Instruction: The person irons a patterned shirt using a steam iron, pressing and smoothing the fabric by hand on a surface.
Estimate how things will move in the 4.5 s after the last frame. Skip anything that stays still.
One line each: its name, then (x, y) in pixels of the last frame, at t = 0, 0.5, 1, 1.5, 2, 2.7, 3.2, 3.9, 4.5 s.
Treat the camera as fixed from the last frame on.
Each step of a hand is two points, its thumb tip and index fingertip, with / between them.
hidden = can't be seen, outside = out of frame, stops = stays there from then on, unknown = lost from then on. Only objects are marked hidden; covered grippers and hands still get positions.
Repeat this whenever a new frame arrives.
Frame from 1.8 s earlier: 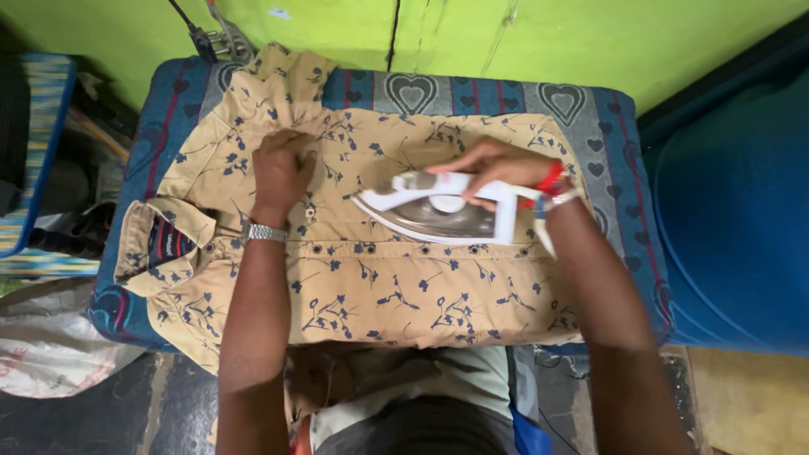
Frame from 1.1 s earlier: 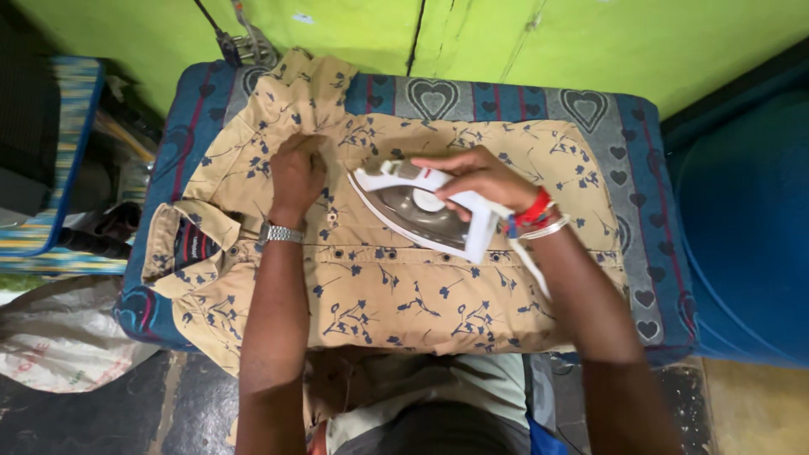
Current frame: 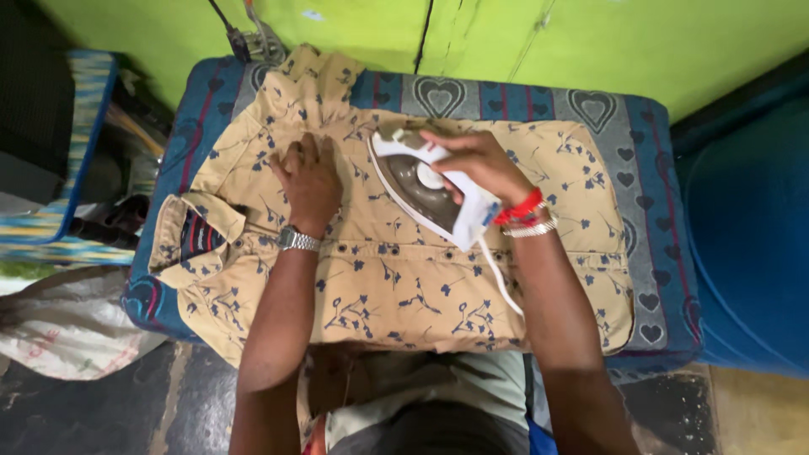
white and grey steam iron: (427, 186) (413, 182) (391, 172) (391, 164) (418, 172) (456, 166) (516, 175) (582, 172) (597, 183)
left hand: (325, 166)/(325, 137) (321, 160)/(317, 137) (328, 167)/(320, 143) (339, 159)/(320, 134) (375, 168)/(365, 140) (392, 177)/(368, 142) (446, 176)/(428, 145) (483, 191)/(477, 162) (494, 213)/(496, 183)
right hand: (435, 166)/(422, 134) (419, 164)/(409, 131) (393, 149)/(382, 118) (392, 141)/(382, 109) (423, 150)/(421, 118) (464, 141)/(462, 108) (535, 150)/(538, 122) (608, 146)/(613, 121) (626, 159)/(630, 135)

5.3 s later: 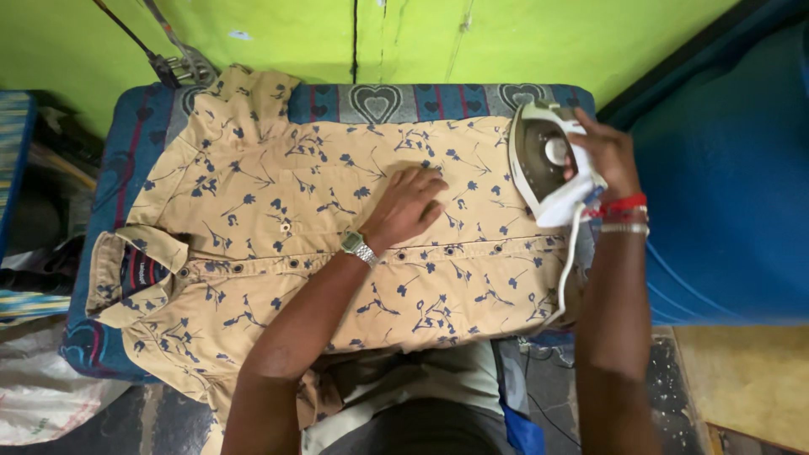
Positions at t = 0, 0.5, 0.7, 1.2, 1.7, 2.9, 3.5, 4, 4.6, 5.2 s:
white and grey steam iron: (551, 163) (598, 224) (576, 208) (569, 245) (544, 211) (541, 248) (564, 259) (596, 291) (575, 239) (531, 172)
left hand: (440, 206)/(442, 187) (439, 204)/(440, 181) (438, 203)/(440, 180) (436, 202)/(438, 181) (433, 202)/(438, 186) (497, 179)/(510, 164) (503, 195)/(506, 177) (505, 192)/(494, 170) (491, 187)/(488, 148) (483, 175)/(484, 138)
right hand: (574, 135)/(575, 113) (635, 207)/(617, 178) (608, 191)/(598, 162) (600, 228)/(594, 197) (565, 194)/(563, 165) (564, 235)/(566, 204) (593, 244)/(595, 219) (628, 282)/(625, 251) (609, 226)/(597, 197) (549, 149)/(546, 123)

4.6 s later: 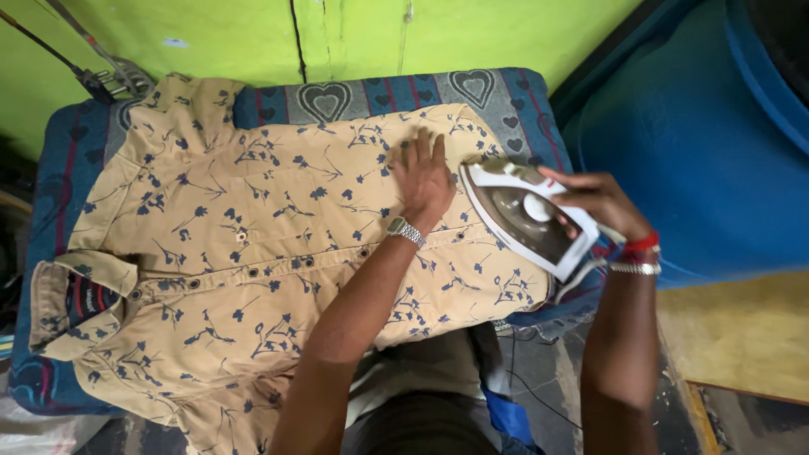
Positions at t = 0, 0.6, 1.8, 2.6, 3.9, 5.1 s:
white and grey steam iron: (528, 216) (480, 155) (505, 142) (533, 187) (506, 175) (320, 189)
left hand: (446, 174)/(438, 136) (436, 163)/(432, 126) (447, 169)/(439, 153) (450, 167)/(440, 130) (390, 165)/(373, 135) (211, 168)/(211, 143)
right hand: (558, 200)/(544, 173) (494, 131)/(489, 106) (520, 113)/(523, 93) (559, 165)/(550, 139) (529, 155)/(511, 130) (319, 162)/(294, 138)

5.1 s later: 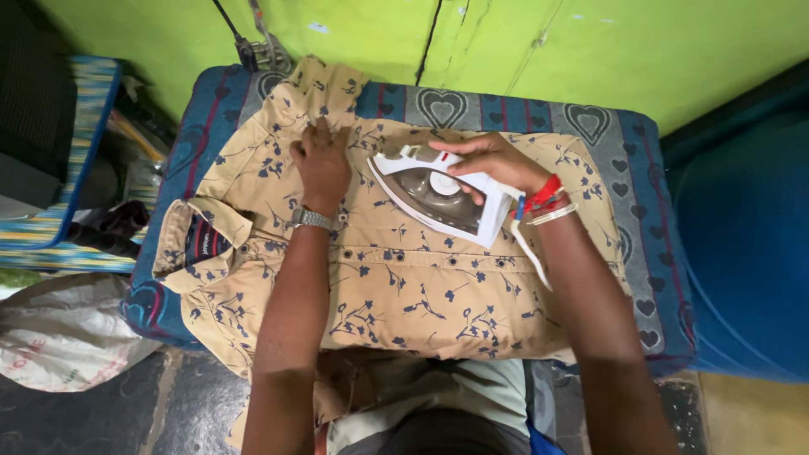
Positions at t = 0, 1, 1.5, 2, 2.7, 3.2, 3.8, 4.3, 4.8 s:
white and grey steam iron: (441, 193) (407, 189) (388, 182) (384, 175) (388, 176) (386, 184) (392, 196) (370, 177) (328, 183)
left hand: (337, 150)/(344, 128) (332, 164)/(335, 140) (331, 168)/(331, 140) (329, 167)/(330, 138) (320, 166)/(330, 144) (321, 170)/(315, 140) (245, 168)/(222, 150) (222, 174)/(218, 172) (213, 174)/(203, 163)
right hand: (450, 169)/(431, 141) (411, 169)/(401, 141) (389, 158)/(381, 128) (388, 152)/(382, 125) (386, 151)/(382, 120) (388, 159)/(378, 132) (397, 170)/(374, 150) (371, 150)/(343, 137) (330, 159)/(297, 149)

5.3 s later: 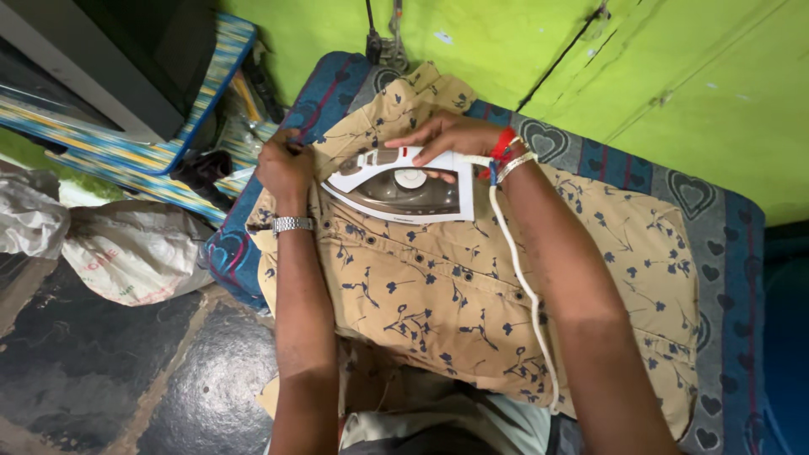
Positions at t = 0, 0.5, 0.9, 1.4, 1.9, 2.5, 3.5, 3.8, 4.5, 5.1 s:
white and grey steam iron: (404, 187) (392, 185) (373, 181) (366, 158) (376, 150) (388, 143) (485, 204) (444, 179) (453, 176) (458, 184)
left hand: (304, 147)/(295, 132) (299, 141)/(285, 129) (281, 130)/(272, 123) (290, 132)/(280, 126) (305, 147)/(303, 146) (307, 145)/(303, 142) (376, 171)/(366, 143) (370, 159)/(361, 136) (353, 159)/(352, 136) (354, 157)/(351, 140)
right hand: (413, 162)/(385, 143) (403, 164)/(379, 139) (375, 157)/(357, 130) (368, 131)/(357, 105) (379, 126)/(371, 99) (391, 117)/(387, 87) (500, 180)/(480, 153) (453, 153)/(440, 126) (464, 153)/(446, 129) (469, 160)/(447, 139)

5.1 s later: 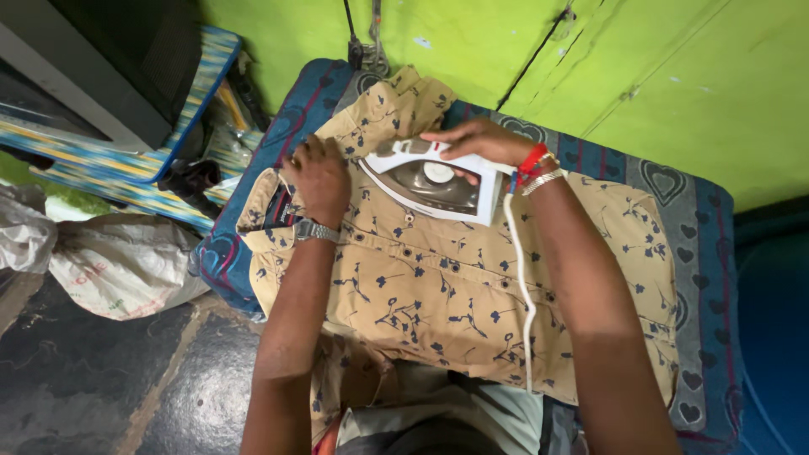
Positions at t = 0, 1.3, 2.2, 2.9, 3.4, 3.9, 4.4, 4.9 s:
white and grey steam iron: (434, 181) (438, 184) (435, 192) (462, 215) (467, 219) (455, 211) (440, 198) (443, 202)
left hand: (332, 157)/(329, 140) (350, 167)/(349, 160) (358, 171)/(346, 160) (355, 171)/(343, 154) (373, 180)/(345, 150) (369, 176)/(348, 152) (367, 175)/(361, 153) (378, 180)/(373, 156)
right hand: (442, 157)/(421, 137) (446, 155)/(432, 134) (445, 167)/(434, 143) (471, 185)/(460, 163) (477, 190)/(469, 165) (465, 185)/(455, 175) (450, 170)/(445, 145) (452, 175)/(446, 152)

